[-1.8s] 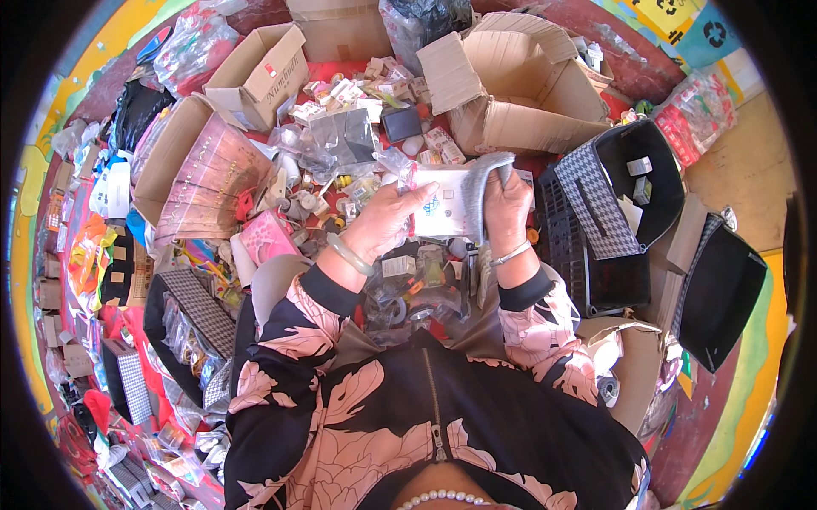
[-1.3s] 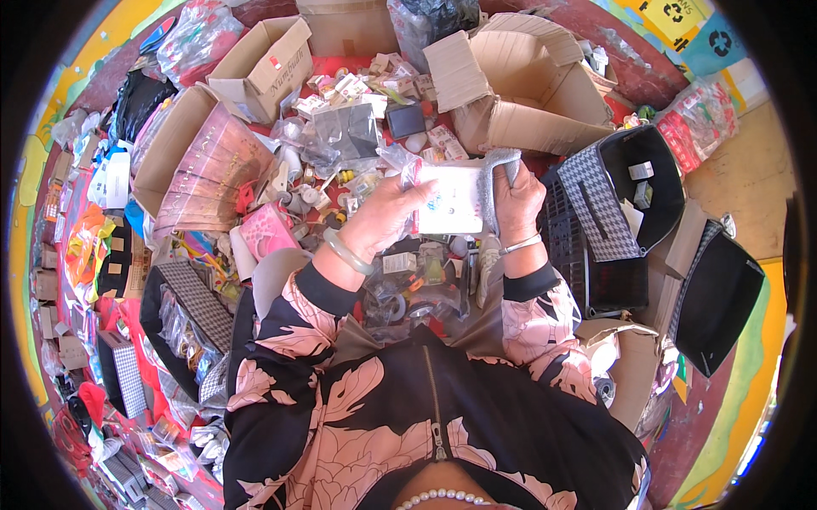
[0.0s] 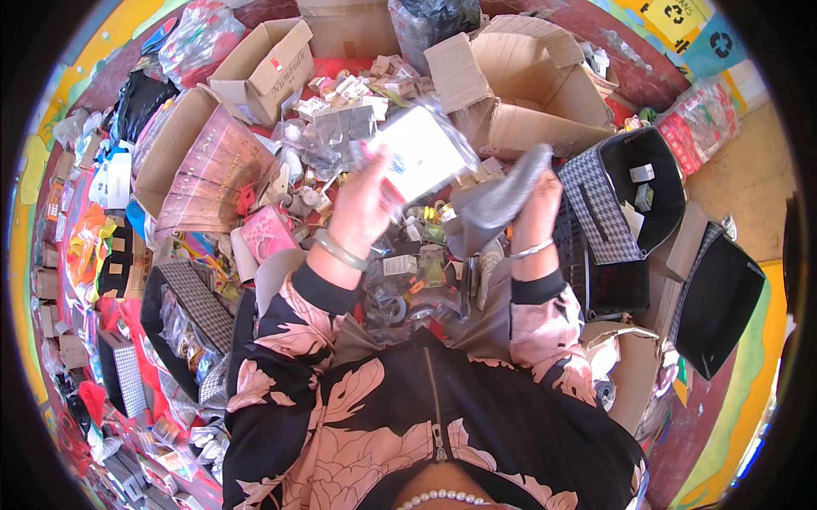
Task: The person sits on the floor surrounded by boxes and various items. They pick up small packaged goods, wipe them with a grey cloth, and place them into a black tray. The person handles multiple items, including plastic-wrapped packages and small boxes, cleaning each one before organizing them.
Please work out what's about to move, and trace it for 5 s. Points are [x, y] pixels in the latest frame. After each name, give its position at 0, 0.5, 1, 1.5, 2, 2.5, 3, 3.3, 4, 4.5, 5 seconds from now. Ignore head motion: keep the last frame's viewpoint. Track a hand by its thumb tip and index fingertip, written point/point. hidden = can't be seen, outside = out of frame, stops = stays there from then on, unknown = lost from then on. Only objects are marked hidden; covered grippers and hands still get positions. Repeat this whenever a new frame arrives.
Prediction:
small box in clear plastic wrap: [417, 154] [441, 152] [429, 150] [454, 162] [408, 168] [423, 164] [454, 183] [435, 167] [454, 205] [416, 160] [415, 159]
grey cleaning cloth: [498, 200] [460, 181] [485, 182] [490, 185] [430, 163] [522, 177] [472, 161] [455, 193] [468, 191] [486, 157] [471, 179]
left hand: [381, 151]/[396, 146] [425, 171]/[440, 160] [399, 157]/[418, 145] [422, 162]/[441, 156] [370, 149]/[416, 139] [389, 151]/[417, 127] [450, 197]/[463, 157] [400, 156]/[434, 135] [445, 188]/[468, 174] [369, 142]/[406, 120] [369, 145]/[406, 123]
right hand: [532, 161]/[519, 164] [455, 174]/[462, 154] [506, 156]/[485, 141] [513, 155]/[501, 148] [423, 220]/[415, 200] [544, 173]/[521, 157] [483, 169]/[470, 158] [459, 170]/[456, 154] [483, 157]/[460, 161] [478, 170]/[478, 127] [515, 153]/[486, 136]

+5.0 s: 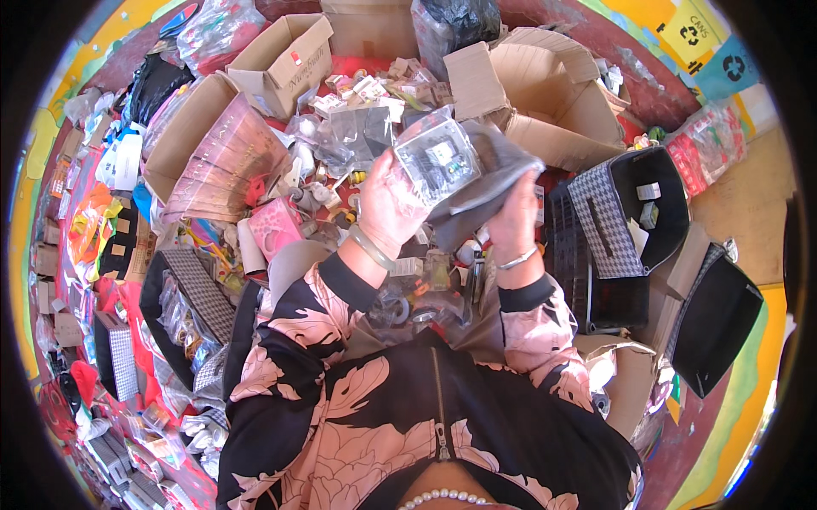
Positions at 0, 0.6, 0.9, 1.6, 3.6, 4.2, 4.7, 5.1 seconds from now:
small box in clear plastic wrap: [437, 162] [454, 208] [458, 197] [461, 195] [470, 187] [465, 212] [461, 204] [453, 187]
grey cleaning cloth: [488, 186] [483, 194] [495, 206] [470, 237] [478, 231] [519, 202] [490, 225] [516, 197]
left hand: [393, 144]/[429, 126] [455, 195]/[471, 177] [440, 173]/[465, 160] [453, 176]/[479, 156] [448, 172]/[467, 154] [448, 181]/[456, 181] [448, 168]/[462, 170] [415, 145]/[441, 150]
right hand: [533, 163]/[504, 145] [489, 179]/[483, 150] [503, 171]/[485, 172] [495, 182]/[487, 175] [505, 172]/[498, 170] [539, 162]/[528, 169] [499, 175]/[487, 178] [550, 167]/[522, 167]

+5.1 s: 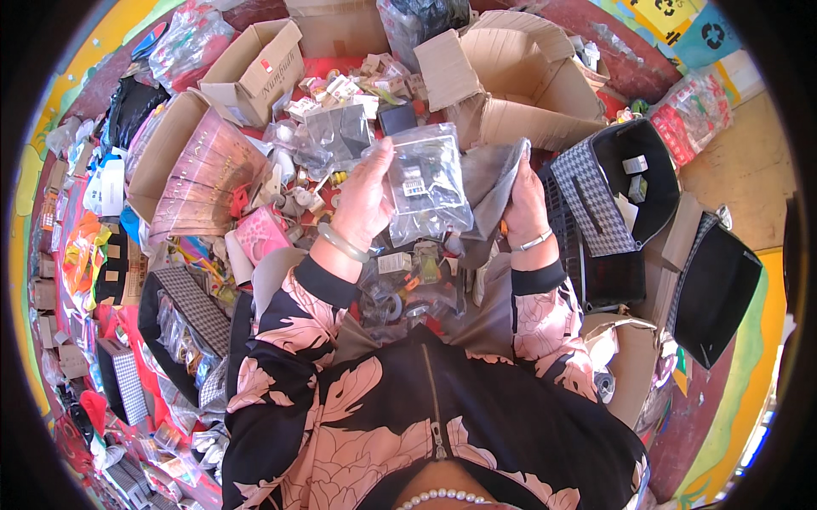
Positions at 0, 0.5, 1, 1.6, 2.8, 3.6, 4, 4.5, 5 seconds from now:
small box in clear plastic wrap: [425, 178] [428, 176] [421, 152] [441, 196] [422, 182] [425, 195] [434, 201] [419, 187] [434, 178]
grey cleaning cloth: [494, 182] [476, 181] [447, 201] [484, 171] [464, 195] [461, 182] [481, 191] [450, 213] [471, 209]
left hand: [382, 140]/[410, 142] [380, 142]/[402, 144] [374, 147]/[402, 132] [405, 155]/[431, 163] [372, 144]/[402, 152] [391, 152]/[408, 162] [397, 156]/[417, 168] [370, 146]/[398, 156] [405, 156]/[420, 155]
right hand: [526, 148]/[497, 151] [467, 158]/[462, 172] [470, 160]/[458, 149] [480, 153]/[476, 159] [460, 161]/[463, 161] [470, 164]/[461, 150] [490, 151]/[480, 157] [453, 168]/[449, 165] [488, 157]/[477, 156]

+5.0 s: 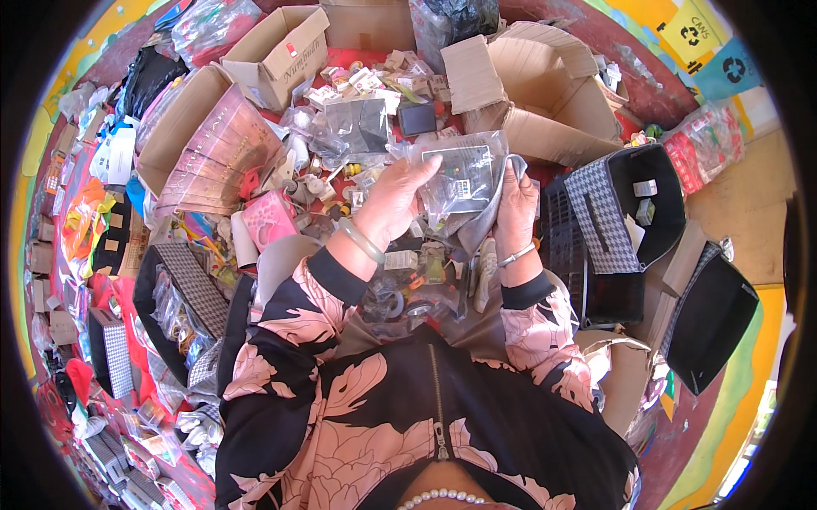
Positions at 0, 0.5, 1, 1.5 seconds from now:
small box in clear plastic wrap: [457, 180] [464, 193] [461, 188] [174, 332]
grey cleaning cloth: [488, 214] [474, 237] [456, 239] [494, 225]
left hand: [432, 155]/[445, 155] [437, 162]/[447, 167] [432, 162]/[443, 179] [152, 344]/[157, 333]
right hand: [510, 165]/[499, 163] [500, 172]/[471, 162] [495, 165]/[479, 162] [521, 176]/[504, 179]

